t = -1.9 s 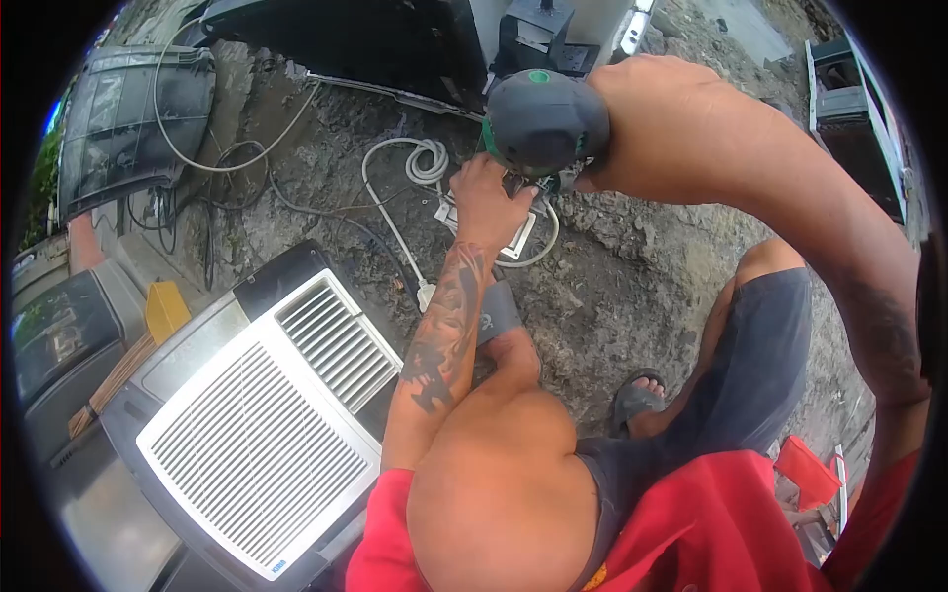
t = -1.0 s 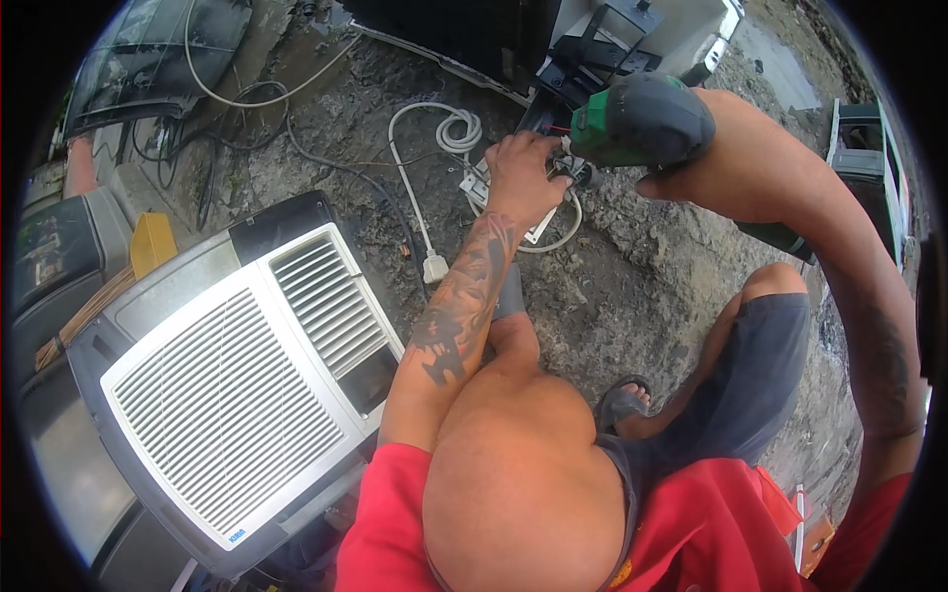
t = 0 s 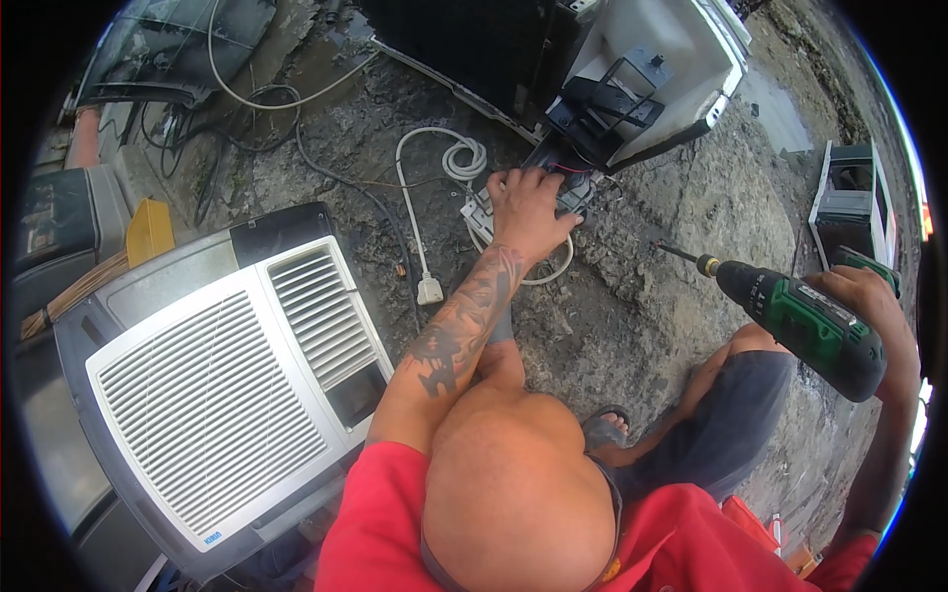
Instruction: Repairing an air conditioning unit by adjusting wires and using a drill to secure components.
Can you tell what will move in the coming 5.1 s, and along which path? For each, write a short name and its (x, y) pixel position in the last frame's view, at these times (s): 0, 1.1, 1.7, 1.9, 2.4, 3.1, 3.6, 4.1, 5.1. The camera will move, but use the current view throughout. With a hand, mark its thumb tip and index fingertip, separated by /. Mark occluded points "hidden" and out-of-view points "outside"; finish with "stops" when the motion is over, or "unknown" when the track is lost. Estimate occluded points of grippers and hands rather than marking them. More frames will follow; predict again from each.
green and black cordless drill: (800, 318) (660, 290) stops
black electrical control box: (554, 169) (521, 174) stops
left hand: (577, 220)/(560, 182) (563, 216)/(554, 208) (574, 217)/(568, 193) (582, 217)/(576, 203) (576, 218)/(566, 209) (574, 220)/(564, 211) (567, 214)/(556, 208) stops
right hand: (817, 336)/(810, 285) (593, 197)/(611, 176) (604, 198)/(598, 201) (608, 192)/(603, 199) (595, 186)/(591, 194) (586, 181)/(587, 194) (596, 185)/(592, 200) (596, 217)/(604, 225) (588, 208)/(592, 203)

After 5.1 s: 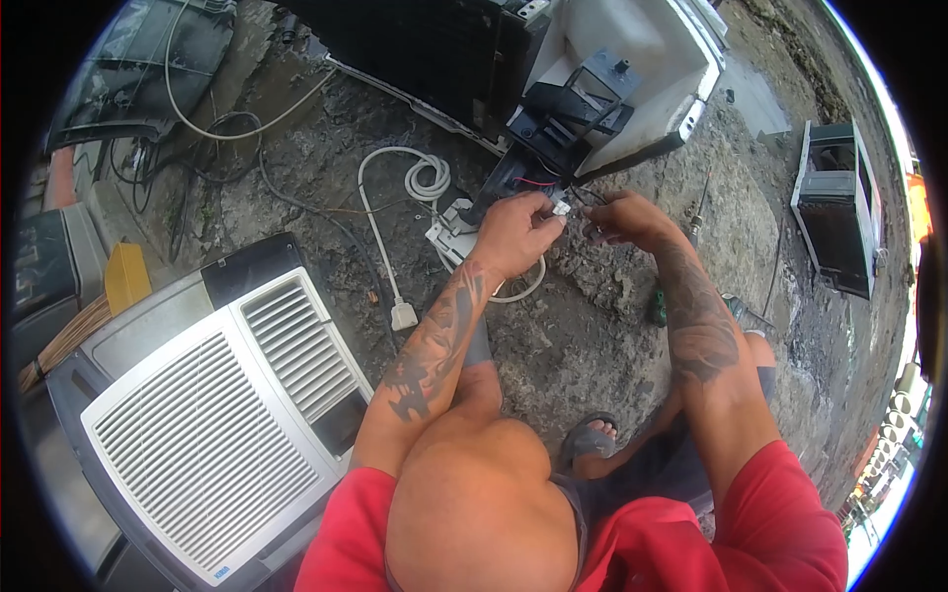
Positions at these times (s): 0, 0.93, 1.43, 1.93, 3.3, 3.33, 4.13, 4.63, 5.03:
grey cloth rag: hidden (747, 349) (747, 349) (758, 377) (598, 270) (598, 272) (648, 258) (650, 271) (657, 270)
thin black wire with terminal: (584, 203) (594, 210) (599, 202) (592, 208) hidden hidden (592, 214) (605, 210) (606, 210)
left hand: (562, 220)/(548, 215) (585, 231)/(562, 231) (574, 225)/(588, 166) (576, 204)/(575, 195) (578, 207)/(581, 193) (577, 209)/(580, 195) (580, 210)/(580, 201) (588, 204)/(586, 196) (589, 209)/(587, 200)
right hand: (586, 217)/(591, 210) (627, 183)/(608, 202) (760, 362)/(759, 374) (778, 397)/(777, 379) (621, 238)/(609, 244) (620, 242)/(616, 245) (640, 252)/(650, 207) (611, 258)/(638, 227) (601, 259)/(634, 229)

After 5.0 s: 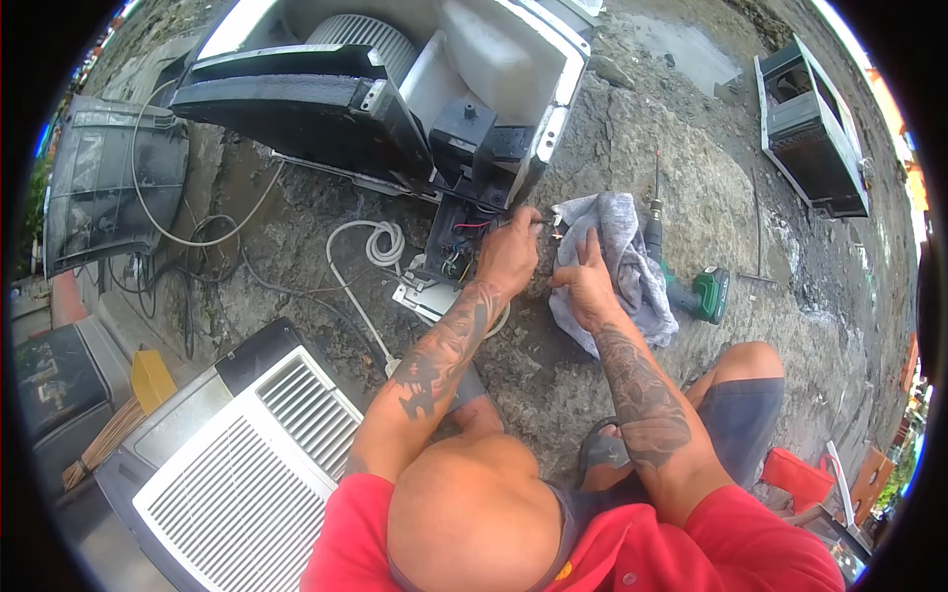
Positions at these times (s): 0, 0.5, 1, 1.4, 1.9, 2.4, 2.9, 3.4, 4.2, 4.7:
grey cloth rag: (619, 266) (619, 266) (619, 266) (619, 266) (621, 268) (614, 269) (570, 273) stops
thin black wire with terminal: (552, 223) (551, 226) (549, 224) (551, 225) (553, 226) (551, 227) (533, 245) (527, 240) hidden hidden
left hand: (535, 228)/(533, 219) (532, 226)/(528, 219) (535, 228)/(532, 220) (536, 228)/(533, 220) (533, 228)/(537, 219) (534, 231)/(537, 224) (521, 259)/(522, 218) (511, 259)/(507, 243) stops
right hand: (559, 272)/(591, 231) (562, 270)/(594, 239) (553, 263)/(563, 253) (549, 259)/(561, 254) (561, 251)/(571, 236) (572, 255)/(587, 213) (546, 243)/(535, 233) (536, 234)/(527, 236) (511, 230)/(525, 237) (508, 225)/(526, 234)

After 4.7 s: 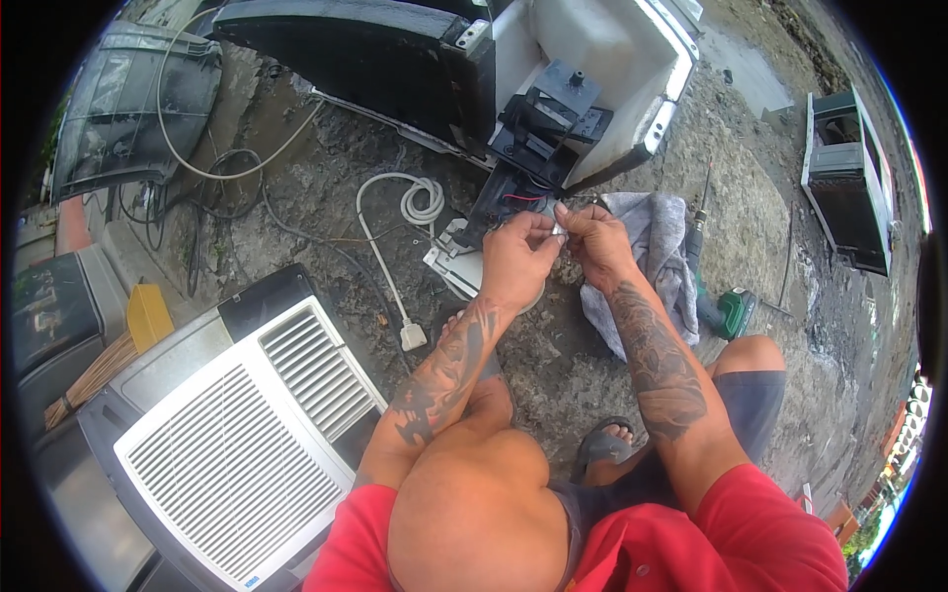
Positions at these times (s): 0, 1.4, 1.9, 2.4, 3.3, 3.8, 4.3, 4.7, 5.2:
small white wire connector: (558, 229) (554, 225) (541, 210) (540, 221) (550, 223) stops
thin black wire with terminal: hidden hidden (602, 196) (576, 216) (582, 215) (586, 210) (583, 207) (581, 206) (573, 207)
left hand: (559, 238)/(549, 227) (555, 237)/(554, 220) (540, 223)/(531, 194) (557, 235)/(535, 187) (564, 247)/(560, 227) (567, 243)/(562, 231) (563, 234)/(551, 235) (567, 232)/(548, 240) (561, 230)/(547, 231)
right hand: (559, 205)/(576, 218) (561, 238)/(562, 222) (586, 211)/(594, 188) (583, 216)/(581, 219) (593, 225)/(592, 212) (594, 221)/(591, 207) (587, 219)/(587, 203) (582, 219)/(585, 205) (576, 215)/(576, 206)

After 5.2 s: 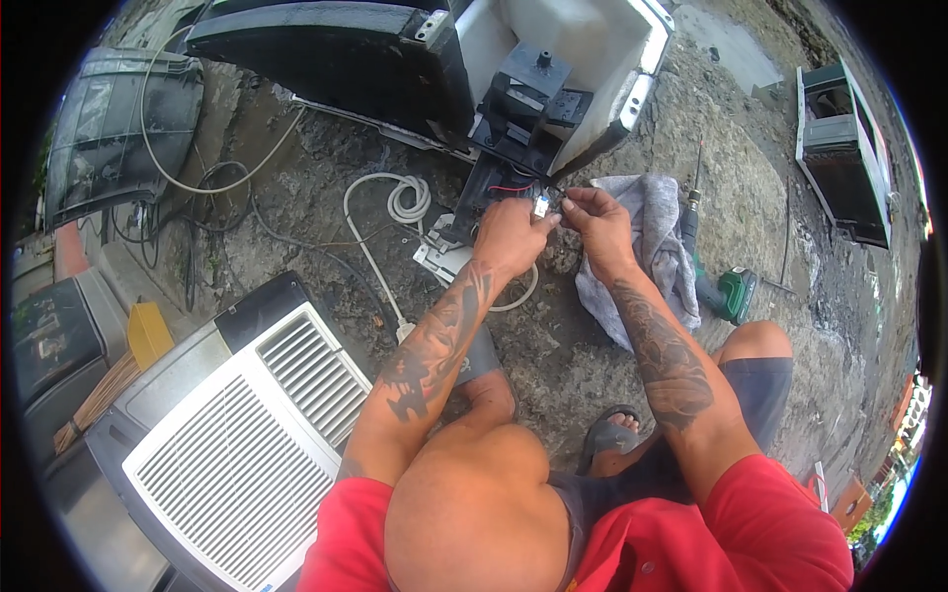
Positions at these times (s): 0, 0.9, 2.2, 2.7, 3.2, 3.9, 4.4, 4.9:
black electrical control box: (496, 186) (496, 186) (483, 194) (487, 195) (488, 193) (482, 193) (486, 194) (454, 197)
left hand: (552, 218)/(538, 220) (476, 250)/(427, 215) (485, 219)/(438, 185) (479, 210)/(449, 191) (472, 209)/(443, 194) (483, 203)/(452, 192) (496, 187)/(464, 174) (473, 165)/(424, 139)
right hand: (566, 201)/(566, 192) (554, 205)/(558, 198) (540, 200)/(547, 193) (542, 198)/(536, 195) (539, 197)/(531, 197) (551, 184)/(543, 185) (561, 190)/(565, 182) (582, 179)/(591, 166)

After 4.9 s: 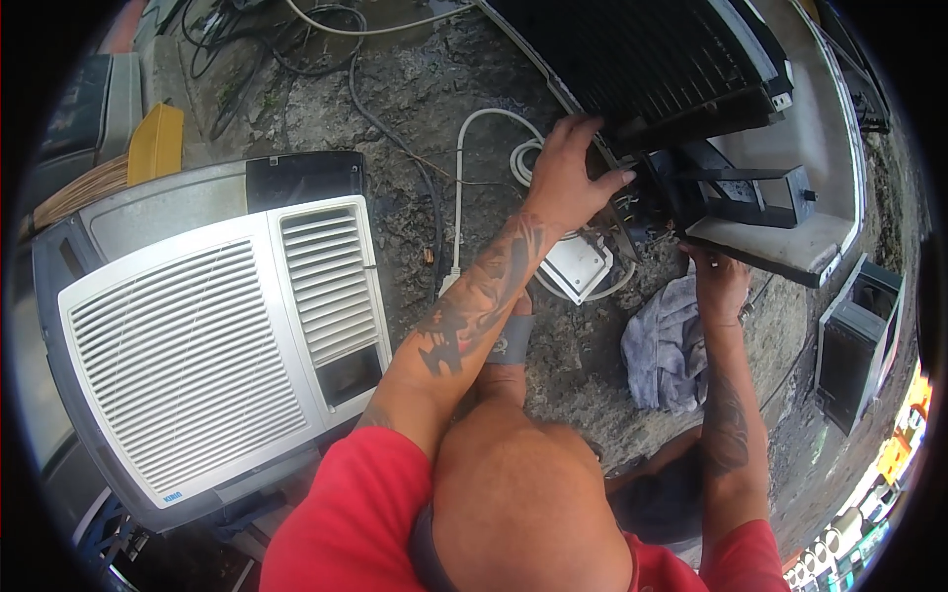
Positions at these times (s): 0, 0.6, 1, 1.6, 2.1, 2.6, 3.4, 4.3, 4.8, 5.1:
black electrical control box: (630, 207) (626, 195) (624, 203) (634, 212) (646, 199) (642, 192) (654, 193) (639, 202) stops
left hand: (625, 178)/(594, 123) (627, 151)/(617, 132) (619, 153)/(612, 133) (637, 260)/(579, 162) (643, 233)/(590, 158) (651, 223)/(587, 161) (658, 252)/(602, 161) (547, 138)/(536, 131) (575, 144)/(564, 143) (625, 170)/(583, 180)
right hand: (689, 246)/(701, 241) (685, 253)/(703, 236) (685, 252)/(703, 236) (714, 252)/(730, 241) (887, 190)/(850, 121) (877, 160)/(840, 116) (862, 161)/(830, 128) (843, 162)/(822, 134) (814, 162)/(817, 139) (809, 146)/(809, 142)

